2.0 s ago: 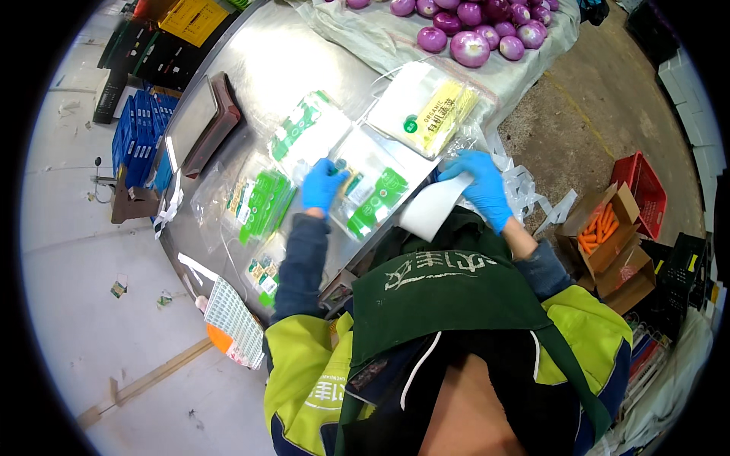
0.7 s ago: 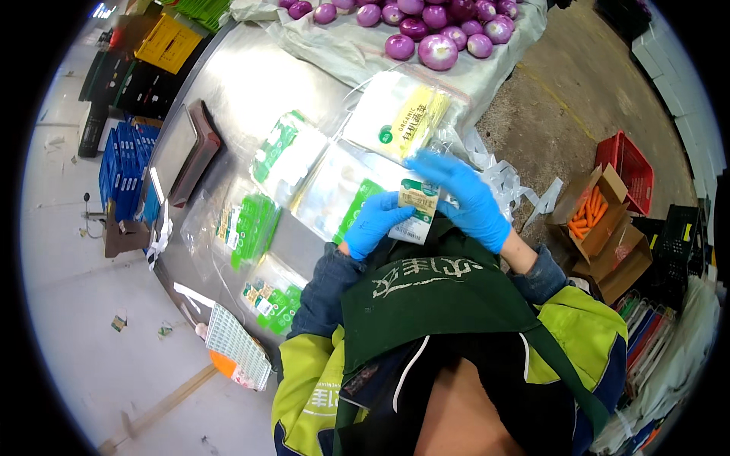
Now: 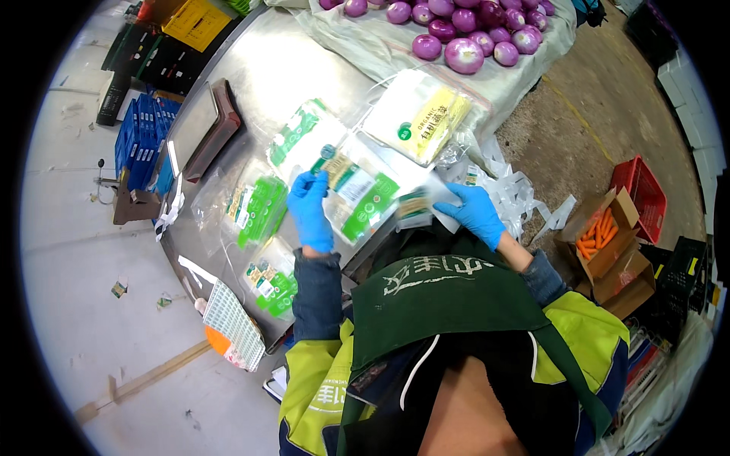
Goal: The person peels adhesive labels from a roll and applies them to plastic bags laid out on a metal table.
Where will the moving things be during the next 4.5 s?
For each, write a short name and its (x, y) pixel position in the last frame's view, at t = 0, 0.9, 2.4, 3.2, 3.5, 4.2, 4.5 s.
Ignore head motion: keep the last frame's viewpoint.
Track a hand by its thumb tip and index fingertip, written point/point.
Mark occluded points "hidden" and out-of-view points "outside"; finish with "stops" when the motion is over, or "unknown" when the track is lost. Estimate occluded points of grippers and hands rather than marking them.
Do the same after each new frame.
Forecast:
white strip of adhesive labels: (424, 202) (428, 209) (435, 214) (441, 208) (427, 223) (443, 205) (439, 206)
clear bag with green print: (358, 194) (357, 185) (306, 142) hidden hidden hidden hidden
clear bag with green print: hidden hidden (357, 187) (306, 141) (306, 141) (306, 141) hidden
clear bag with green print: hidden hidden hidden (359, 192) (359, 192) (367, 197) (305, 143)
printed adhesive label: hidden hidden hidden (421, 217) (350, 183) hidden hidden
left hand: (332, 178)/(331, 180) (388, 184)/(375, 181) (393, 186)/(378, 177) (404, 213)/(402, 204) (345, 180)/(330, 173) (367, 171)/(365, 174) (345, 149)/(336, 132)
right hand: (438, 208)/(436, 188) (438, 207)/(428, 199) (453, 213)/(443, 202) (441, 209)/(447, 199) (444, 202)/(442, 190) (453, 209)/(439, 190) (455, 202)/(445, 196)

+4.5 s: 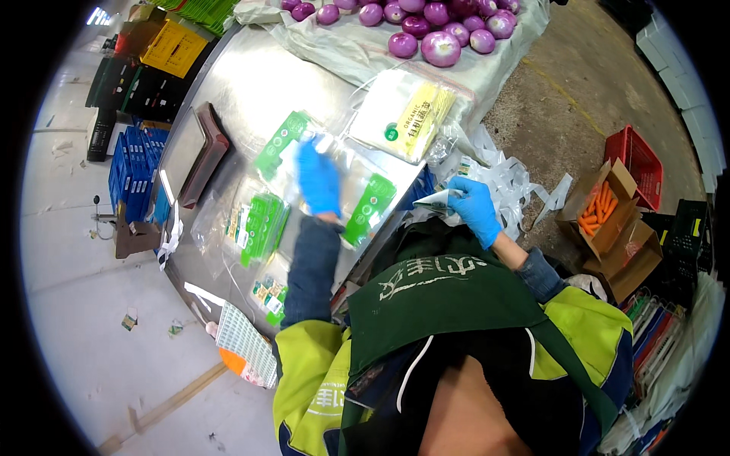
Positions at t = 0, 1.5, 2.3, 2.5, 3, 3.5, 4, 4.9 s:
white strip of adhesive labels: (435, 202) (432, 213) (430, 203) (421, 195) (427, 210) (426, 215) (428, 200) (441, 211)
clear bag with green print: (359, 197) (353, 192) (295, 154) (295, 154) (295, 154) (295, 154) (295, 154) hidden
clear bag with green print: hidden hidden (348, 191) (348, 191) (348, 191) (356, 198) (351, 196) (303, 150)
printed adhesive label: hidden hidden (421, 208) (371, 194) (349, 185) hidden hidden hidden
left hand: (334, 157)/(323, 142) (369, 182)/(363, 185) (409, 214)/(402, 213) (354, 197)/(350, 200) (360, 184)/(341, 177) (371, 188)/(368, 189) (379, 188)/(368, 187) (291, 163)/(289, 163)
right hand: (450, 196)/(440, 191) (440, 205)/(437, 193) (431, 200)/(439, 188) (433, 193)/(443, 184) (449, 206)/(434, 198) (439, 212)/(436, 206) (441, 203)/(430, 191) (448, 200)/(452, 198)

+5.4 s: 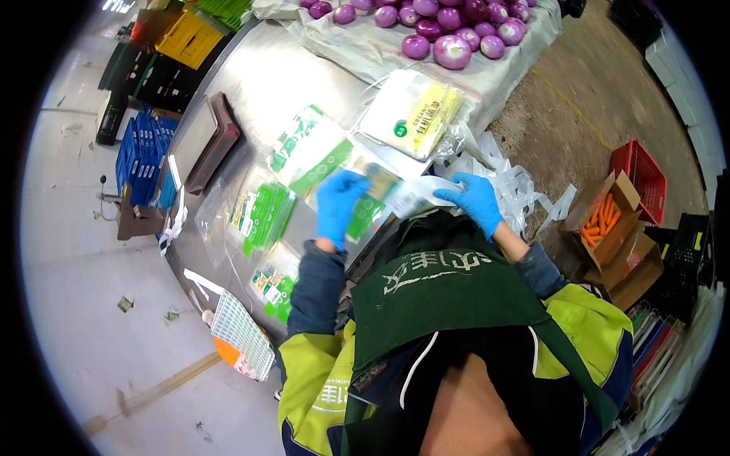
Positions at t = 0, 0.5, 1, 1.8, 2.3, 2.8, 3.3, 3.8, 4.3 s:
white strip of adhesive labels: (424, 193) (440, 192) (438, 195) (437, 188) (442, 190) (438, 203) (429, 196) stops
clear bag with green print: (359, 203) (359, 203) (307, 145) (304, 145) (304, 145) hidden hidden hidden hidden
clear bag with green print: hidden hidden (357, 187) (357, 187) (354, 188) (304, 146) (304, 146) (304, 146) hidden
clear bag with green print: hidden hidden hidden hidden hidden (357, 183) (357, 183) (360, 191) (303, 145)
printed adhesive label: (382, 185) (347, 186) hidden hidden hidden hidden hidden hidden hidden
printed adhesive label: hidden hidden hidden hidden hidden (433, 205) (352, 180) hidden hidden
left hand: (367, 186)/(366, 183) (365, 190)/(339, 161) (290, 157)/(273, 129) (362, 182)/(336, 169) (343, 165)/(340, 166) (413, 197)/(413, 190) (364, 182)/(340, 169) (348, 174)/(345, 171) (397, 201)/(392, 187)
right hand: (439, 192)/(448, 190) (444, 192)/(442, 187) (445, 193)/(439, 186) (448, 186)/(435, 175) (459, 191)/(449, 181) (444, 192)/(444, 192) (439, 194)/(422, 185) (439, 196)/(432, 185) (431, 184)/(436, 181)

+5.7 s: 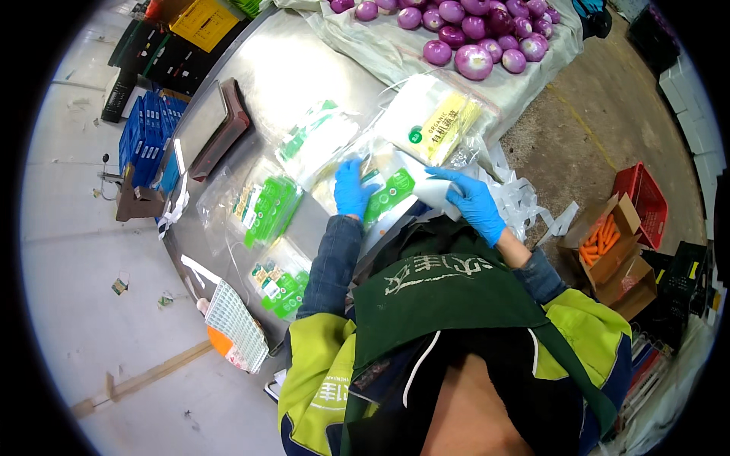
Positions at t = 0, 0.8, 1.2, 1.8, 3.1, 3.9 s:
white strip of adhesive labels: (437, 195) (443, 212) (451, 198) (451, 196) (424, 194) (452, 217)
clear bag with green print: (371, 186) (331, 147) (321, 136) (321, 136) hidden hidden
left hand: (374, 184)/(354, 162) (333, 140)/(331, 134) (445, 212)/(440, 179) (365, 181)/(343, 171) (358, 182)/(360, 179) (440, 207)/(443, 209)
right hand: (452, 196)/(437, 179) (464, 206)/(450, 196) (462, 191)/(453, 182) (461, 193)/(452, 179) (445, 197)/(459, 189) (468, 223)/(460, 201)

